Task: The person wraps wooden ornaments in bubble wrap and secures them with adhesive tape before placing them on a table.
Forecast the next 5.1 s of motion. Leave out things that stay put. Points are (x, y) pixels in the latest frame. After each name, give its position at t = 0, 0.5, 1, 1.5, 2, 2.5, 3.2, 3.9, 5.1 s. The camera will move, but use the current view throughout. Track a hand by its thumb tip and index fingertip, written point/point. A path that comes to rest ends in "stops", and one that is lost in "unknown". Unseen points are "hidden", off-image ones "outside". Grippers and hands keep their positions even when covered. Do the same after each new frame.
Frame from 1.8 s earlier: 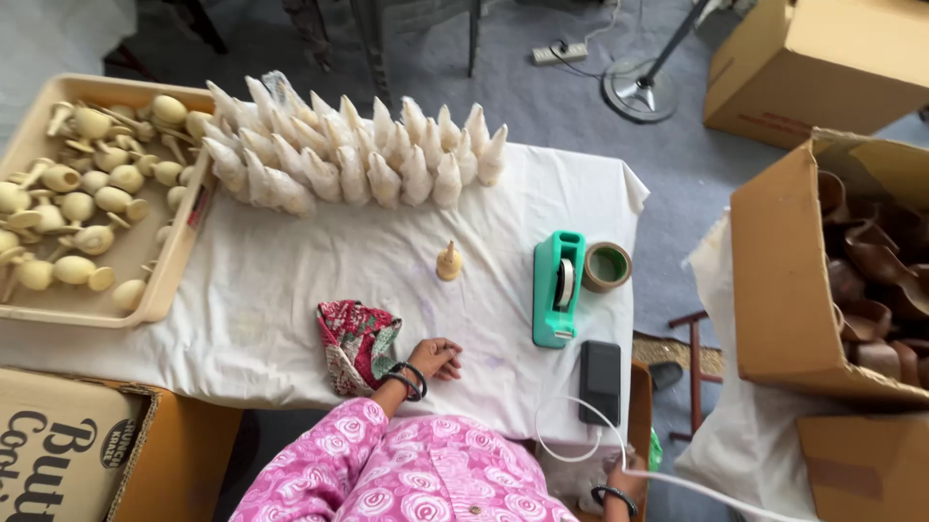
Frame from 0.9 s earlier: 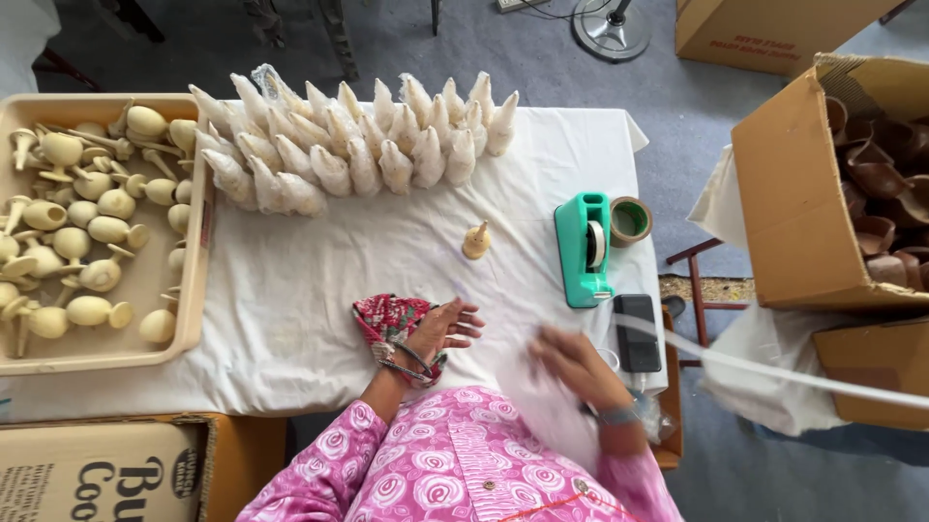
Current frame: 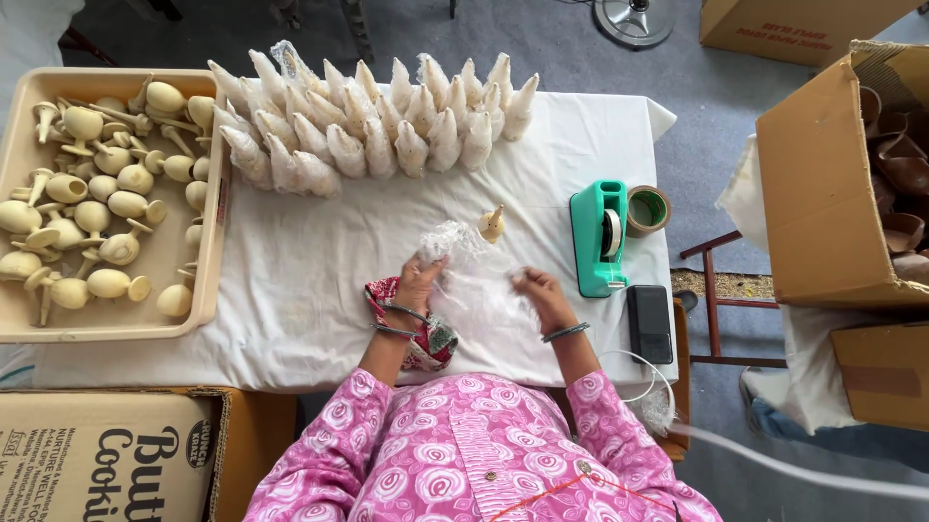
clear bubble wrap sheet: (472, 276) (480, 261) (451, 306) (455, 298) (429, 300) (463, 291) (436, 286) (429, 265) (447, 257)
left hand: (447, 258)/(448, 250) (409, 247)/(397, 238) (416, 289)/(405, 265) (388, 276)/(382, 257) (477, 274)/(473, 240) (452, 249)/(452, 243) (409, 219)/(409, 228) (426, 306)/(379, 279) (458, 319)/(442, 253)
right hand: (512, 286)/(505, 278) (543, 246)/(541, 235) (499, 300)/(502, 290) (527, 287)/(524, 278) (508, 287)/(508, 259) (510, 277)/(510, 269) (474, 289)/(467, 272) (450, 285)/(455, 252) (493, 251)/(510, 224)

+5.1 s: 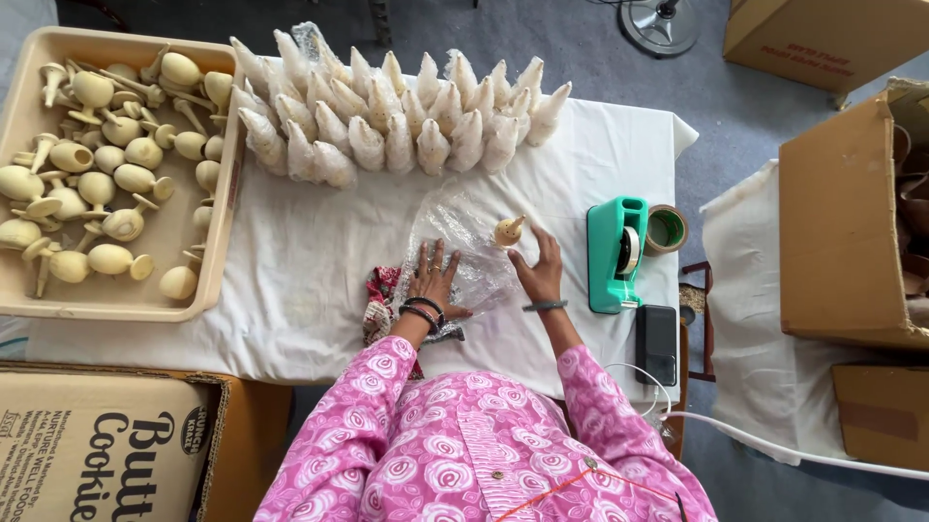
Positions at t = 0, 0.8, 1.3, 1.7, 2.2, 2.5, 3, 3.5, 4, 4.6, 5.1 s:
wooden ornament with pointed tip: (508, 232) (464, 247) (468, 248) (472, 248) (477, 250) (474, 248) (474, 252) (471, 252) (468, 253) (474, 260) (476, 257)
left hand: (468, 317)/(458, 249) (459, 279)/(443, 241) (481, 278)/(486, 247) (470, 262)/(486, 245) (473, 264)/(493, 248) (470, 270)/(491, 251) (478, 265)/(484, 245) (470, 267)/(491, 253) (473, 268)/(488, 254) (470, 262)/(462, 223) (479, 272)/(460, 244)
right hand: (510, 252)/(530, 226) (461, 267)/(474, 239) (528, 273)/(530, 281) (546, 275)/(544, 280) (537, 269)/(534, 268) (500, 262)/(493, 253) (482, 293)/(478, 276) (499, 248)/(499, 250) (493, 270)/(493, 248) (488, 293)/(484, 278) (492, 299)/(479, 283)

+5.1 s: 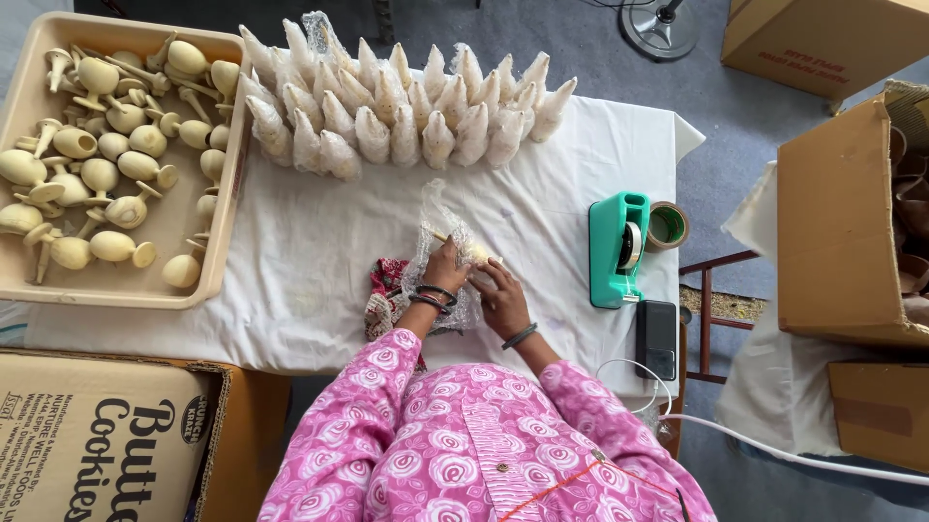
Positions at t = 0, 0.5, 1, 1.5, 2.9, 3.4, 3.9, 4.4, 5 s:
clear bubble wrap sheet: (449, 249) (455, 256) (451, 258) (458, 246) (475, 261) (459, 251) (464, 261) (478, 248) (478, 253)
wooden ornament with pointed tip: (470, 251) (470, 250) (473, 253) (478, 245) (480, 245) (485, 241) (487, 240) (496, 228) (495, 232)
left hand: (473, 266)/(455, 238) (471, 263)/(455, 247) (475, 265)/(459, 249) (483, 263)/(467, 223) (470, 257)/(465, 243) (483, 280)/(474, 271) (450, 227)/(418, 196) (449, 217)/(455, 213) (460, 224)/(441, 207)
right hand: (486, 293)/(474, 276) (493, 280)/(502, 266) (468, 296)/(477, 292) (485, 266)/(491, 225) (501, 266)/(491, 228) (490, 256)/(490, 230) (482, 257)/(497, 228) (492, 247)/(507, 213) (494, 248)/(498, 219)

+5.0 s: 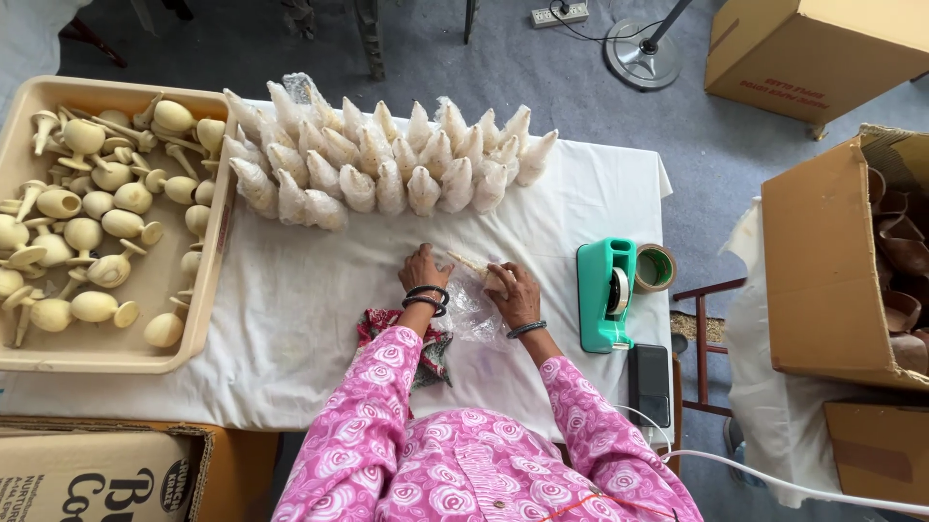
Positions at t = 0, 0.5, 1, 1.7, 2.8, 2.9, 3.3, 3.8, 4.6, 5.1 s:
clear bubble wrap sheet: (470, 297) (470, 302) (469, 306) (466, 304) (475, 297) (476, 298) (475, 290) (490, 290) (474, 289) (476, 301)
wooden ornament with pointed tip: (486, 277) (482, 276) (473, 279) (467, 279) (474, 280) (476, 279) (475, 275) (490, 282) (471, 283) (479, 294)
left hand: (451, 267)/(431, 250) (449, 272)/(437, 267) (450, 282)/(439, 275) (444, 284)/(442, 274) (446, 303)/(454, 277) (449, 304)/(459, 277) (460, 303)/(468, 275) (440, 273)/(449, 269) (473, 290)/(474, 280) (453, 281)/(488, 300)
right hand: (485, 293)/(489, 264) (482, 297)/(487, 266) (471, 291)/(481, 265) (473, 291)/(472, 262) (478, 291)/(470, 261) (478, 294)/(472, 263) (478, 277)/(475, 255) (495, 259)/(484, 267) (491, 262)/(488, 260) (484, 276)/(486, 271)

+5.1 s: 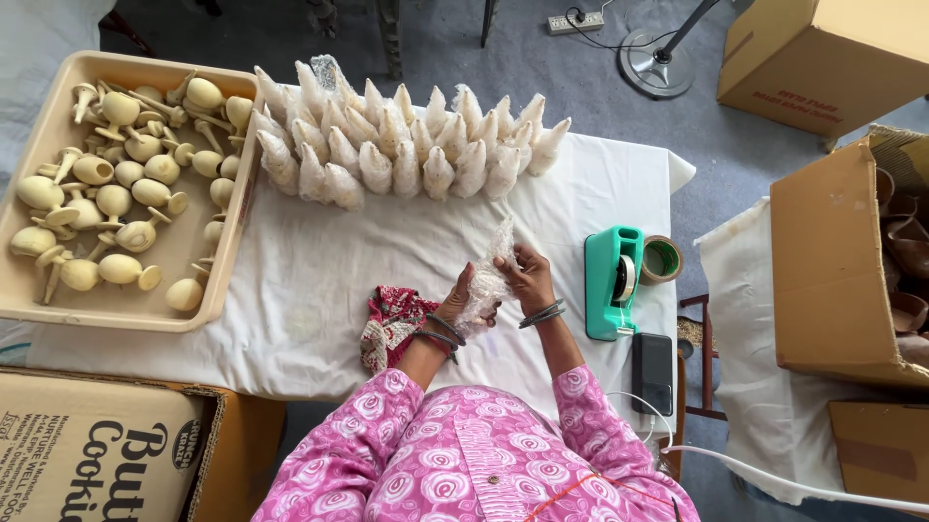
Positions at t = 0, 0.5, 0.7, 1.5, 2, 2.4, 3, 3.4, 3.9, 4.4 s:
clear bubble wrap sheet: (488, 283) (488, 290) (487, 290) (470, 264) (480, 263) (483, 262) (488, 263) (495, 263) (496, 263) (489, 253)
wooden ornament with pointed tip: (491, 276) (491, 283) (490, 282) (470, 261) (480, 260) (484, 259) (487, 260) (494, 261) (495, 260) (487, 251)
left hand: (467, 262)/(499, 284) (483, 261)/(501, 283) (480, 269)/(500, 282) (460, 231)/(470, 236) (459, 229)/(476, 232) (456, 228)/(481, 231) (463, 228)/(488, 232) (471, 228)/(495, 230) (476, 230)/(503, 233) (457, 227)/(486, 224)
right hand: (497, 257)/(499, 253) (493, 251)/(514, 273) (493, 254)/(509, 270) (502, 314)/(509, 286) (492, 308)/(493, 299) (513, 285)/(510, 277) (524, 276)/(522, 266) (550, 268)/(538, 265) (526, 269)/(524, 265) (512, 293)/(524, 279)

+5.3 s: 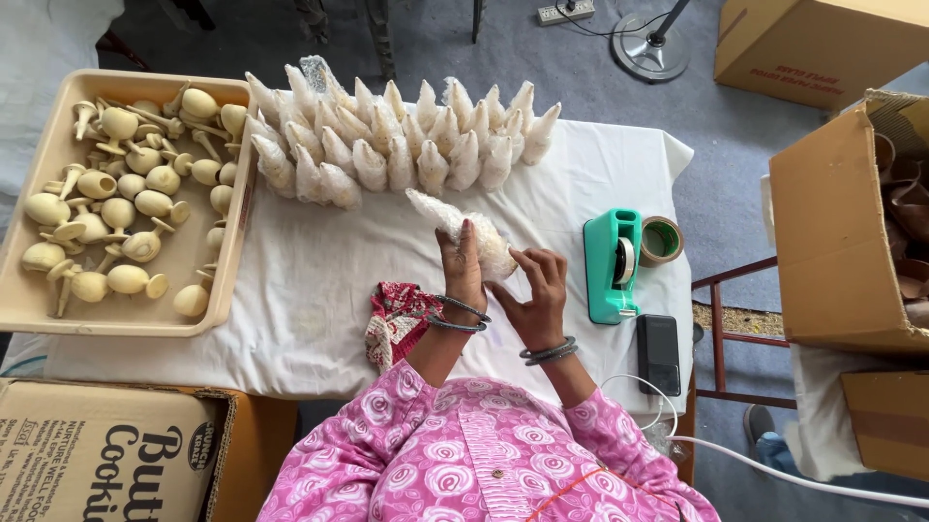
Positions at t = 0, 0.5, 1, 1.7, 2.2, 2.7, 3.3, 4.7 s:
clear bubble wrap sheet: (472, 239) (480, 238) (478, 241) (475, 247) (481, 252) (482, 257) (477, 256) (487, 257)
wooden ornament with pointed tip: (472, 236) (479, 234) (477, 236) (472, 242) (480, 248) (482, 254) (476, 253) (484, 254)
left hand: (464, 225)/(457, 212) (485, 227)/(478, 214) (485, 235)/(480, 223) (479, 238)/(474, 232) (479, 239)/(489, 228) (481, 260)/(484, 251) (486, 261)/(468, 243) (485, 265)/(486, 247)
right hand: (492, 283)/(512, 249) (511, 276)/(509, 260) (500, 270)/(513, 274) (503, 269)/(509, 271) (492, 267)/(511, 250) (503, 267)/(504, 261) (503, 263)/(509, 289) (516, 260)/(514, 273)

